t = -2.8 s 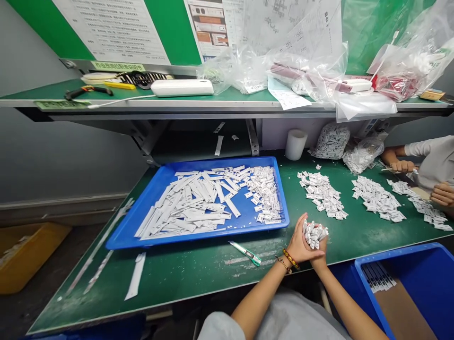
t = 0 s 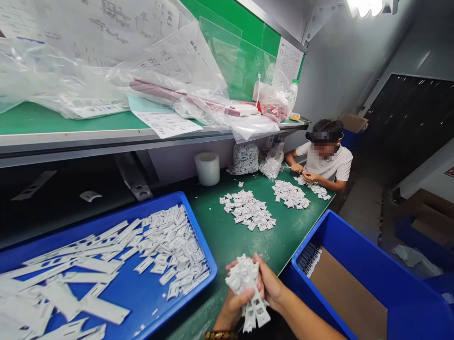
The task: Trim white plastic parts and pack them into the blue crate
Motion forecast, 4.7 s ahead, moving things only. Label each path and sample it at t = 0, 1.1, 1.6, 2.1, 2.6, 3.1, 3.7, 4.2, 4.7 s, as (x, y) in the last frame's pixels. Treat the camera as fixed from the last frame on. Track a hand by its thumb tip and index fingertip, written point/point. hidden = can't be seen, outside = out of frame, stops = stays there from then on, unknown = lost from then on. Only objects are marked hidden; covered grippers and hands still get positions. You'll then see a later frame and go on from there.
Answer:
bundle of white plastic strips: (248, 291) (279, 252) (288, 227) (301, 218) (307, 219) (306, 221) (308, 220) (308, 223) (302, 222)
white slotted plastic strip: hidden (314, 260) (368, 314) (334, 267) (315, 242) (314, 245) (316, 242) (325, 225) hidden
right hand: (263, 247)/(240, 257) (318, 269)/(313, 263) (380, 324)/(370, 316) unknown

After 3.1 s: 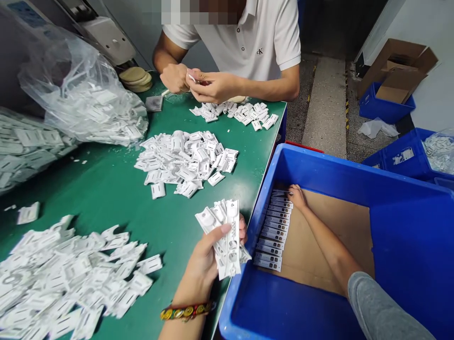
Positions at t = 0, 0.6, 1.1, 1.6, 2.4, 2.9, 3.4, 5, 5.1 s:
left hand: (232, 228)/(234, 221) (236, 226)/(240, 220) (243, 226)/(244, 217) (236, 214)/(236, 206) (238, 221)/(241, 212) stops
right hand: (288, 193)/(285, 193) (289, 193)/(285, 194) (276, 201)/(271, 199) (298, 185)/(293, 183) (292, 189)/(288, 186) (292, 191)/(289, 186) (293, 189)/(291, 188) (288, 192)/(285, 190) (288, 196)/(284, 194)

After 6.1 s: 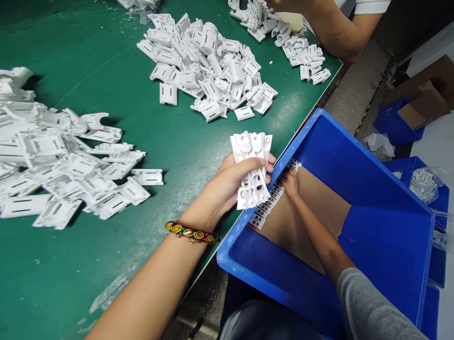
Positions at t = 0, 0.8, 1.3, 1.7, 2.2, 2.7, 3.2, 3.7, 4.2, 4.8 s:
left hand: (269, 164)/(272, 159) (271, 166)/(274, 160) (271, 166)/(274, 161) (271, 164)/(274, 159) (270, 164)/(273, 159) (271, 163)/(273, 156) (271, 164)/(273, 158) (272, 166)/(274, 158) (273, 168)/(276, 154) (280, 177)/(280, 162)
right hand: (280, 177)/(280, 174) (269, 195)/(267, 192) (271, 192)/(269, 190) (268, 194)/(268, 189) (265, 201)/(264, 195) (264, 204)/(263, 197) (256, 220)/(255, 213) (257, 217)/(257, 211) (259, 214)/(258, 210) (275, 184)/(275, 179)

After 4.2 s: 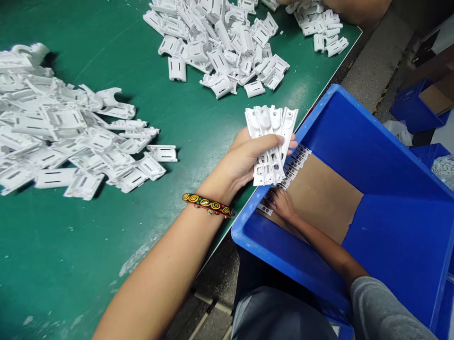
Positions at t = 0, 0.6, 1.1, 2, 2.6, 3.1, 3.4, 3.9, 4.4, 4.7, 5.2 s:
bundle of white plastic strips: (268, 144) (269, 147) (263, 143) (265, 144) (263, 149) outside outside outside outside outside hidden
white slotted plastic strip: hidden hidden (308, 166) (267, 208) (264, 212) outside hidden hidden hidden hidden hidden
left hand: (286, 143)/(289, 130) (294, 151)/(293, 137) (283, 141)/(281, 131) (285, 146)/(285, 136) (282, 145)/(279, 131) outside/(280, 324) outside outside outside outside unknown
right hand: (268, 201)/(267, 197) (288, 160)/(287, 158) (311, 173)/(308, 168) (275, 206)/(270, 202) (269, 217)/(263, 212) (307, 227)/(295, 221) outside unknown

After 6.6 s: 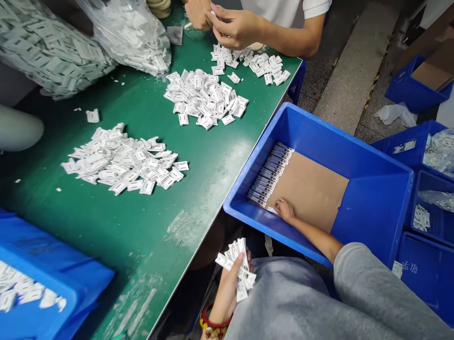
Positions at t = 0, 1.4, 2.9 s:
bundle of white plastic strips: (238, 267) (226, 255) (242, 259)
white slotted plastic strip: hidden (291, 194) (281, 210)
left hand: (246, 252)/(247, 251) (234, 241)/(234, 244) (253, 248)/(251, 248)
right hand: (275, 208)/(274, 209) (285, 186)/(286, 184) (277, 205)/(276, 204)

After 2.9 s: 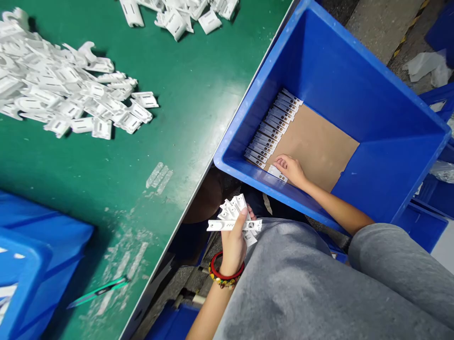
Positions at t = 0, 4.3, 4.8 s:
blue crate with cardboard liner: (330, 127) (340, 163) (335, 160)
right hand: (275, 166)/(274, 165) (294, 204)/(284, 188) (301, 199)/(288, 185)

